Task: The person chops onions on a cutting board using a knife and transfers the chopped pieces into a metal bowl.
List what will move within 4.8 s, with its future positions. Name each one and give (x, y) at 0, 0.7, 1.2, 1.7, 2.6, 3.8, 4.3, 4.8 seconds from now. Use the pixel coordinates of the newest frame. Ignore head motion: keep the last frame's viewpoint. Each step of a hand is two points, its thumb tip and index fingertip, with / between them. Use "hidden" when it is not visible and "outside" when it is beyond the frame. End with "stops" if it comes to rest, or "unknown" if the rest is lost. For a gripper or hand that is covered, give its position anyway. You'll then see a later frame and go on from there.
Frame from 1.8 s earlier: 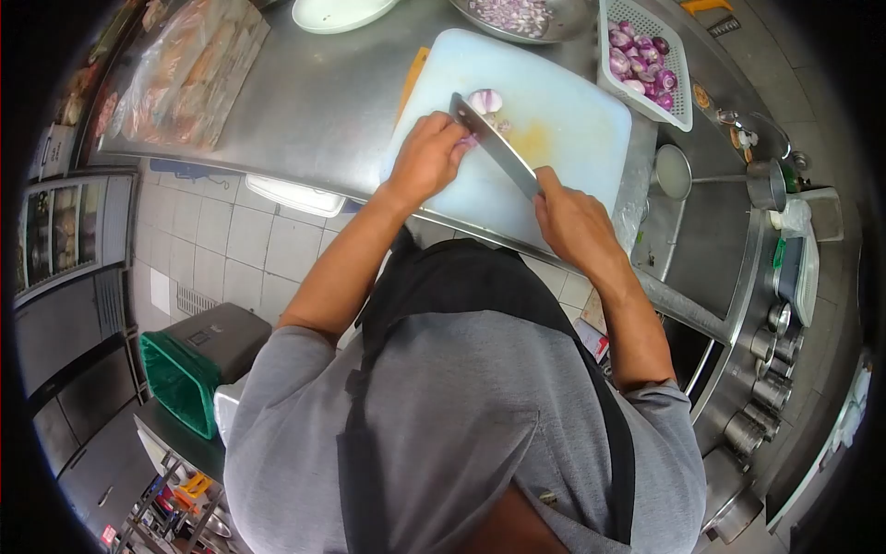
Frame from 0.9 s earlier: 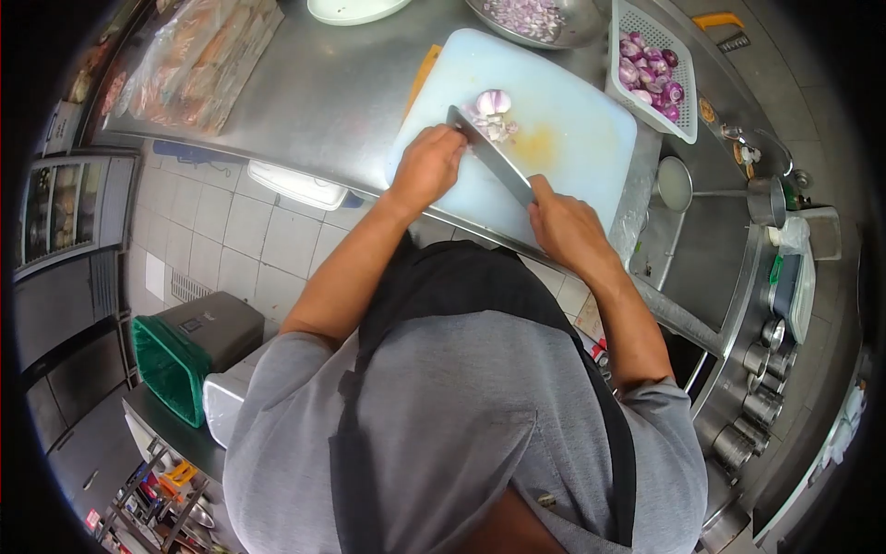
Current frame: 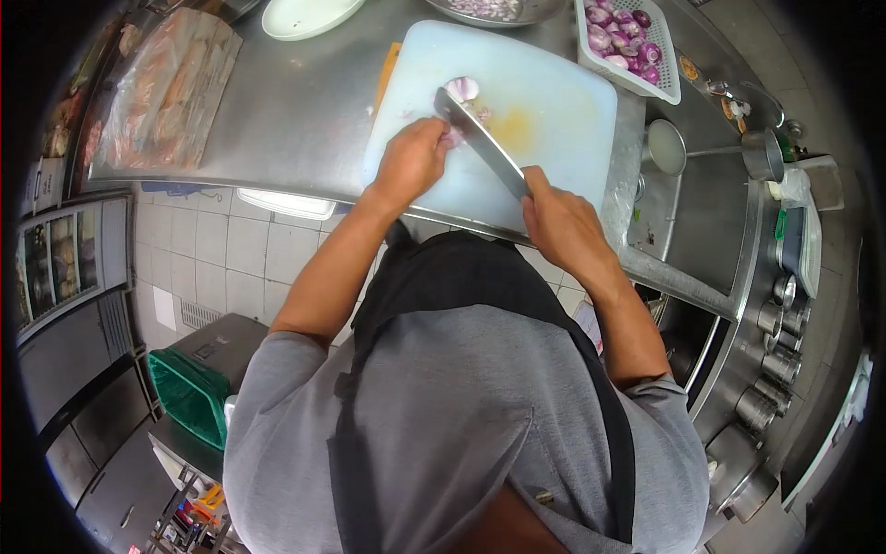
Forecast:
steel cleaver: (487, 147) (488, 160) (526, 192) (447, 168) (505, 150) (479, 153) (482, 164) (473, 168)
chopped pale onion: (455, 134) (464, 122) (479, 127) (488, 112) stops
pale red onion half: (462, 89) (462, 89) (462, 89) (465, 40) (440, 122) (438, 127) (439, 129) (436, 119)
left hand: (449, 142)/(446, 131) (437, 140)/(435, 131) (459, 98)/(446, 78) (470, 53)/(466, 35) (440, 127)/(438, 111) (432, 125)/(436, 117) stops
right hand: (531, 203)/(530, 189) (534, 209)/(532, 189) (578, 238)/(567, 213) (501, 199)/(483, 183) (547, 194)/(549, 180) (514, 208)/(523, 196) (516, 216)/(526, 205) (505, 224)/(514, 214)

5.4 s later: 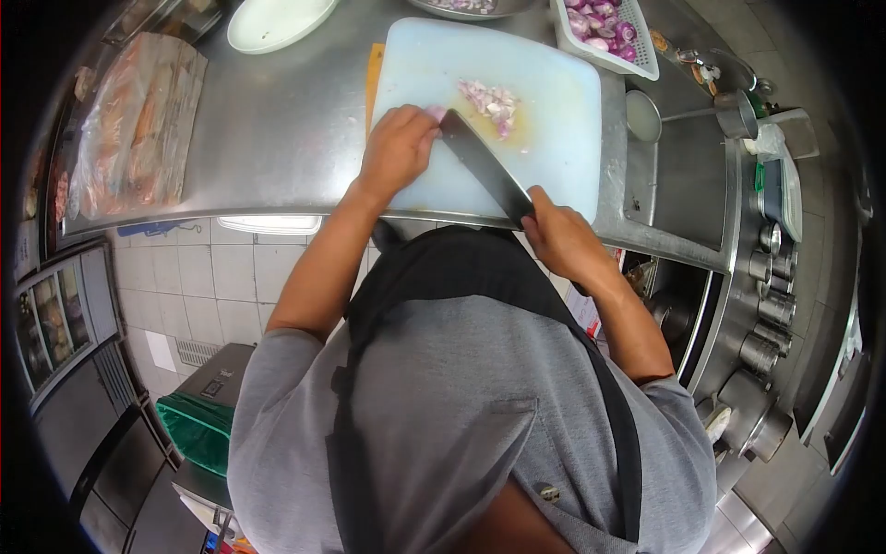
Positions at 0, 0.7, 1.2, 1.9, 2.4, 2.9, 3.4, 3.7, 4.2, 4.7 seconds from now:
steel cleaver: (490, 168) (557, 138) (557, 138) (555, 123) (486, 119) (483, 132) (477, 138) (477, 139) (482, 144) (505, 132)
pale red onion half: (435, 116) (445, 126) (447, 128) (437, 126) (454, 122) (453, 127) (448, 129) (446, 132) (440, 137) (462, 126)
left hand: (432, 132)/(436, 121) (436, 136)/(450, 111) (434, 135)/(449, 112) (442, 138)/(437, 115) (455, 130)/(450, 121) (453, 127)/(448, 119) (444, 131)/(444, 127) (438, 138)/(440, 133) (432, 141)/(437, 131) (450, 138)/(453, 123)
right hand: (530, 219)/(536, 204) (828, 301)/(855, 270) (808, 404)/(837, 393) (577, 196)/(584, 164) (526, 168)/(532, 159) (531, 179)/(537, 170) (522, 184)/(528, 171) (524, 186)/(529, 175) (527, 189)/(532, 173) (547, 191)/(553, 179)

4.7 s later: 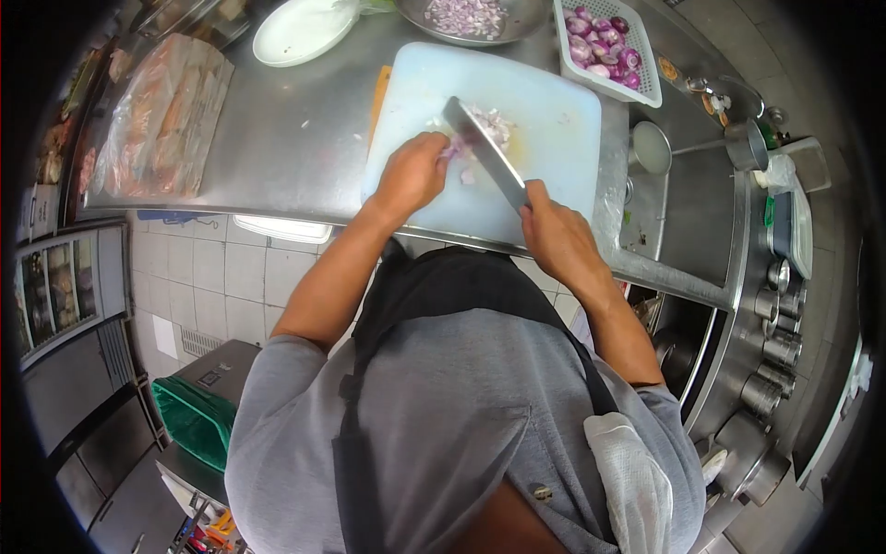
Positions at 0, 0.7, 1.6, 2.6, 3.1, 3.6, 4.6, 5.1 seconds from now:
steel cleaver: (489, 154) (471, 165) (476, 197) (562, 221) (457, 160) (487, 74) (577, 167) (592, 172)
chopped pale onion: (491, 129) (491, 129) (491, 129) (478, 157) (463, 125) (483, 29) hidden hidden
left hand: (442, 159)/(445, 144) (436, 162)/(436, 160) (483, 166)/(454, 115) (468, 172)/(495, 116) (482, 140)/(466, 99) (512, 39)/(488, 3) (594, 29)/(602, 14) (599, 46)/(593, 18)
right hand: (528, 213)/(534, 201) (513, 214)/(519, 202) (541, 206)/(523, 202) (554, 256)/(554, 258) (441, 188)/(448, 197) (475, 93)/(477, 97) (590, 233)/(594, 226) (594, 230)/(602, 225)

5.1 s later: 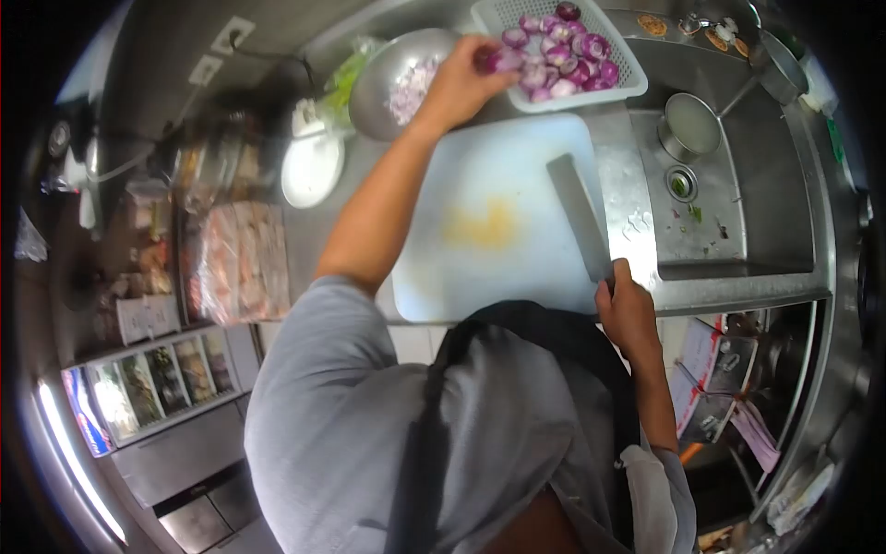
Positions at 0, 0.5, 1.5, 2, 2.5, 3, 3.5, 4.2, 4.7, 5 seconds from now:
steel cleaver: (583, 222) (454, 229) (410, 243) (412, 239) (474, 241) (450, 249) (434, 254) (433, 264) (454, 254) (473, 265)
peeled purple onion: (493, 60) (412, 245) (405, 239) (415, 232) (420, 247) stops
left hand: (517, 79)/(496, 48) (416, 258)/(398, 239) (410, 247)/(399, 236) (414, 245)/(404, 234) (423, 249)/(415, 241) (416, 243)/(413, 238) (413, 246)/(410, 243) (412, 251)/(409, 250) (416, 251)/(411, 241) (416, 248)/(413, 235)
right hand: (602, 286)/(613, 275) (498, 280)/(507, 268) (460, 280)/(461, 267) (461, 275)/(453, 252) (529, 269)/(522, 253) (506, 269)/(501, 258) (491, 280)/(490, 269) (485, 292)/(484, 280) (524, 294)/(503, 273) (539, 298)/(510, 277)

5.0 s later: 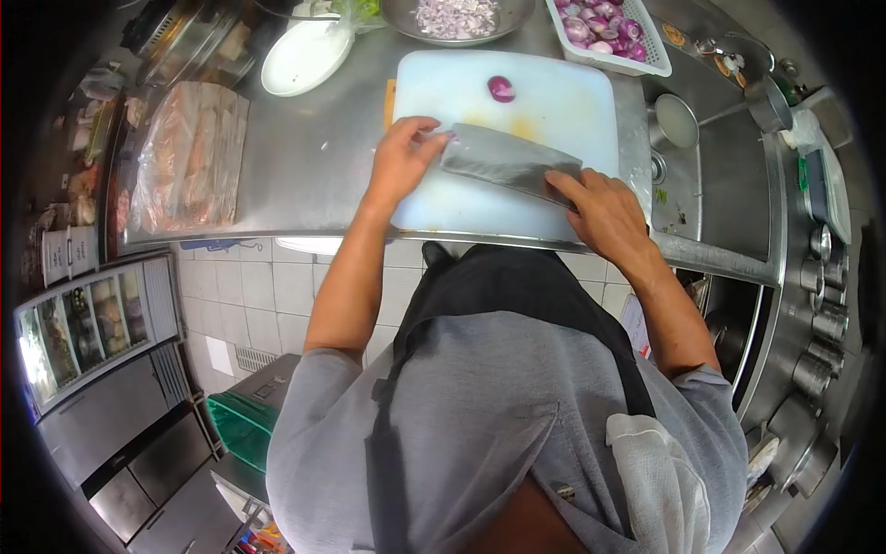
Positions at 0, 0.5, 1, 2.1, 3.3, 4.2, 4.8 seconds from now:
steel cleaver: (512, 162) (540, 152) (506, 150) (489, 156) (481, 158) (507, 148) (494, 161)
peeled purple onion: (440, 138) (466, 139) (467, 138) (463, 141) (464, 143) stops
left hand: (440, 138)/(436, 126) (470, 148)/(467, 129) (471, 146)/(465, 131) (459, 151)/(458, 145) (450, 157)/(451, 153) (463, 151)/(463, 141) (463, 154)/(463, 151)
right hand: (575, 208)/(554, 179) (579, 201)/(582, 186) (555, 196)/(553, 186) (539, 199)/(541, 188) (534, 199)/(536, 186) (558, 200)/(560, 187) (542, 207)/(545, 194)

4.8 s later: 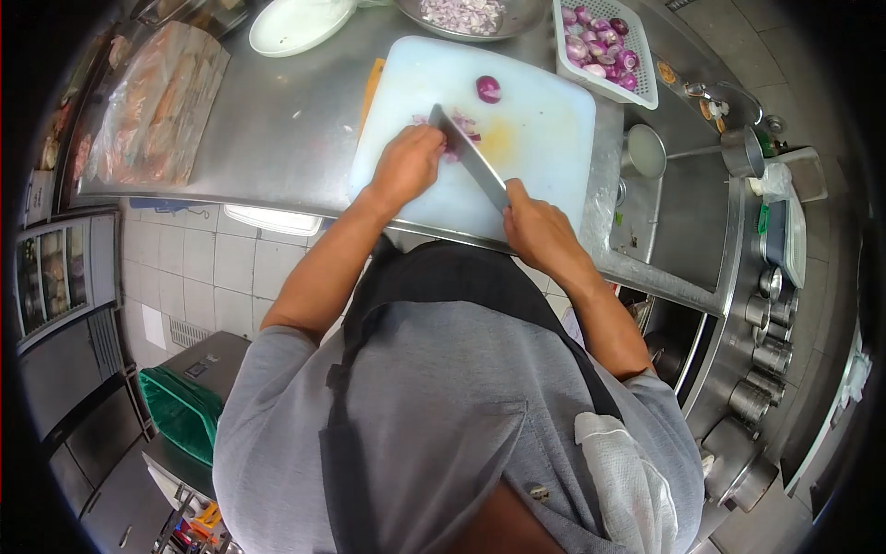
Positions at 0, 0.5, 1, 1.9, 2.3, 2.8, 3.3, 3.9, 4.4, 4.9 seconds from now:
steel cleaver: (472, 158) (466, 160) (510, 165) (475, 163) (512, 139) (489, 151) (473, 151) (469, 149) (457, 149) (496, 156)
peeled purple onion: (451, 137) (459, 129) (463, 135) (476, 139) (487, 130) (498, 122) stops
purple onion half: (489, 89) (489, 89) (489, 89) (500, 97) (470, 74) (425, 133) (430, 131) (427, 134) (422, 136) (431, 134)
left hand: (440, 146)/(441, 143) (430, 149)/(435, 148) (411, 122)/(428, 112) (493, 105)/(501, 90) (461, 88)/(480, 67) (421, 137)/(422, 125) (421, 128)/(422, 121) (419, 129)/(417, 123) (413, 138)/(414, 132) (430, 139)/(431, 124)
right hand: (511, 210)/(516, 199) (504, 211)/(509, 195) (561, 220)/(551, 195) (502, 210)/(496, 191) (539, 187)/(538, 170) (532, 197)/(532, 182) (521, 193)/(521, 182) (525, 190)/(524, 178) (509, 195)/(513, 183) (533, 205)/(538, 196)

